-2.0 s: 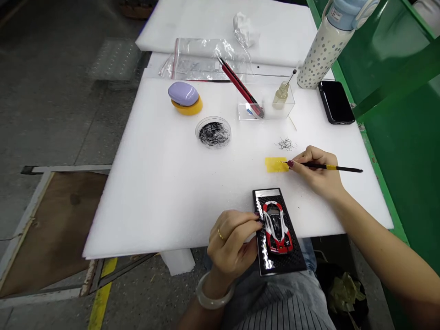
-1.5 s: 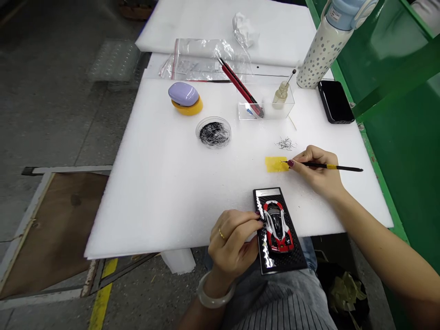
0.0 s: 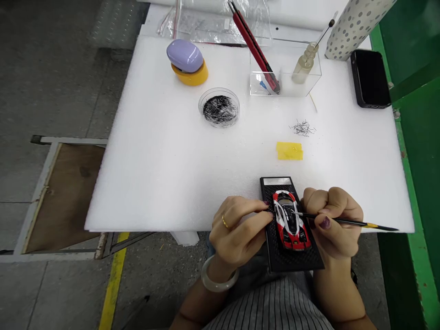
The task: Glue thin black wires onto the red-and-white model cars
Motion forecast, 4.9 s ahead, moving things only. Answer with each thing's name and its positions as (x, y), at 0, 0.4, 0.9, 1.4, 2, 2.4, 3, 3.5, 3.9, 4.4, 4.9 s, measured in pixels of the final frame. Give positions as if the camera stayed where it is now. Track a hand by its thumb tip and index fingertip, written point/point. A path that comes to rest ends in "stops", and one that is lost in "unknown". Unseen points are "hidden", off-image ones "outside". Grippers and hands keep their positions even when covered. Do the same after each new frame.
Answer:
red-and-white model car on black base: (290, 223) (290, 222) (291, 223) (291, 223) (350, 224) (352, 227) outside outside outside stops
black tweezers with yellow band: (347, 222) (347, 221) (348, 222) (348, 222) (417, 227) (395, 242) outside outside outside (372, 113) (386, 120)
left hand: (267, 218)/(272, 217) (267, 216)/(272, 216) (269, 216)/(272, 216) (269, 216)/(272, 216) (322, 207)/(329, 219) (324, 210)/(330, 218) (289, 206)/(286, 199) (286, 204)/(290, 204) (286, 204)/(290, 205) (281, 206)/(288, 206) unknown
right hand: (317, 217)/(327, 224) (315, 217)/(325, 224) (314, 218)/(325, 226) (317, 220)/(325, 224) (401, 202)/(370, 203) (351, 222)/(357, 218) outside outside (435, 180)/(439, 163) (366, 95)/(372, 93) (376, 115)/(384, 101)

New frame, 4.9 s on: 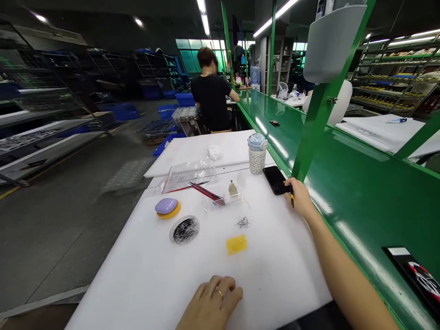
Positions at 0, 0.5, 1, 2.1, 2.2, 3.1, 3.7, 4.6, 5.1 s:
black tweezers with yellow band: (292, 196) (286, 205) (272, 228) stops
right hand: (286, 195)/(284, 187) (275, 200)/(274, 201) (254, 219)/(257, 223) (262, 222)/(267, 223) stops

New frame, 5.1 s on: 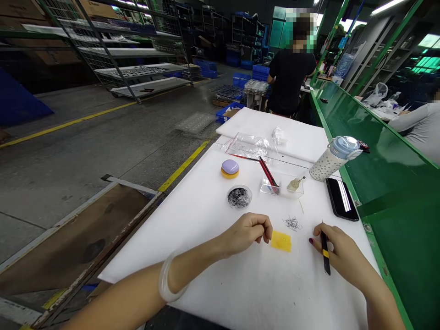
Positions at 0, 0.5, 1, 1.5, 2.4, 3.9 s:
black tweezers with yellow band: (325, 251) (325, 251) (325, 251) (325, 251) (325, 251) (338, 241)
left hand: (261, 234)/(267, 241) (269, 236)/(277, 226) (270, 275)/(274, 223) (269, 274)/(275, 224) (263, 229)/(272, 224) (257, 228)/(260, 233)
right hand: (312, 238)/(315, 240) (312, 237)/(314, 241) (312, 237)/(314, 241) (312, 237)/(314, 241) (312, 237)/(314, 241) (319, 228)/(312, 237)

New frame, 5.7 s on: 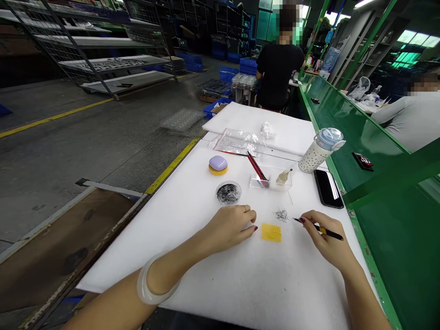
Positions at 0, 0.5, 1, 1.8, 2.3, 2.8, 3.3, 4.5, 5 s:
red-and-white model car on black base: (363, 161) (363, 161) (363, 161) (363, 161) (363, 161) (363, 161) (363, 161) (363, 161) (411, 198)
black tweezers with yellow band: (319, 228) (319, 229) (319, 230) (316, 230) (314, 228) (312, 227) (316, 229) outside hidden
left hand: (253, 226)/(250, 226) (253, 226)/(250, 226) (253, 226)/(250, 226) (253, 227)/(250, 226) (253, 227)/(250, 226) (253, 227)/(250, 226) (253, 228)/(251, 227) (238, 251)/(237, 250) unknown
right hand: (305, 218)/(301, 225) (303, 218)/(301, 226) (301, 219)/(298, 226) (300, 220)/(297, 226) (300, 218)/(296, 222) (298, 218)/(294, 223) (301, 219)/(297, 223) outside (395, 196)/(405, 200)

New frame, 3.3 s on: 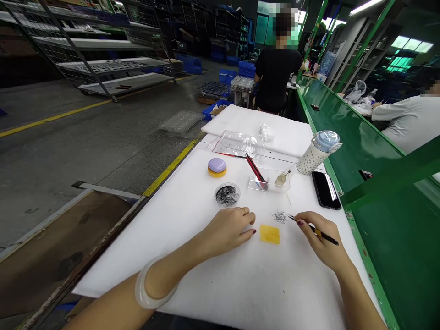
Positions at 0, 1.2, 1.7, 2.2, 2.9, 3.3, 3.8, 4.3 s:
red-and-white model car on black base: (366, 175) (366, 175) (385, 201) (395, 236) (273, 292) (261, 290) (261, 305) (262, 314)
black tweezers with yellow band: (314, 230) outside hidden hidden outside (297, 194) (329, 242) (316, 263)
glue applicator needle with dark knob: (288, 173) (288, 173) (288, 173) (288, 173) (288, 173) (288, 173) (294, 212) (280, 267)
left hand: (252, 229)/(249, 229) (236, 253)/(236, 252) unknown
right hand: (299, 220)/(295, 224) outside (391, 197)/(401, 201) (399, 243)/(416, 250) (279, 326)/outside (291, 182)/(290, 182) (298, 200)/(304, 217) (287, 234)/(300, 258)

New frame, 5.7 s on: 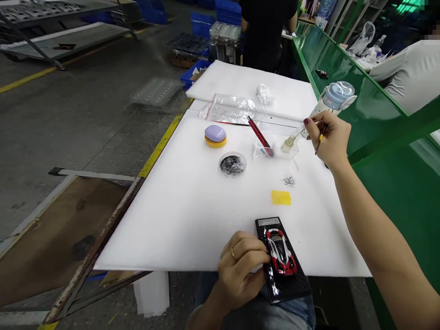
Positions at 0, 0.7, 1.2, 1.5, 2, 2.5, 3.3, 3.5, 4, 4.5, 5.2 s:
black tweezers with yellow band: (321, 138) (322, 168) (315, 173) (315, 172) (317, 171) (314, 174) (324, 201) (320, 202) (330, 204) (322, 244) (318, 244)
right hand: (305, 118)/(310, 129) (298, 176)/(298, 178) (296, 181)/(301, 183) (295, 181)/(302, 182) (298, 180)/(305, 180) (299, 185)/(301, 185) (296, 199)/(306, 203) (293, 200)/(303, 203) (305, 201)/(317, 207) (307, 241)/(314, 248) (299, 242)/(308, 249)

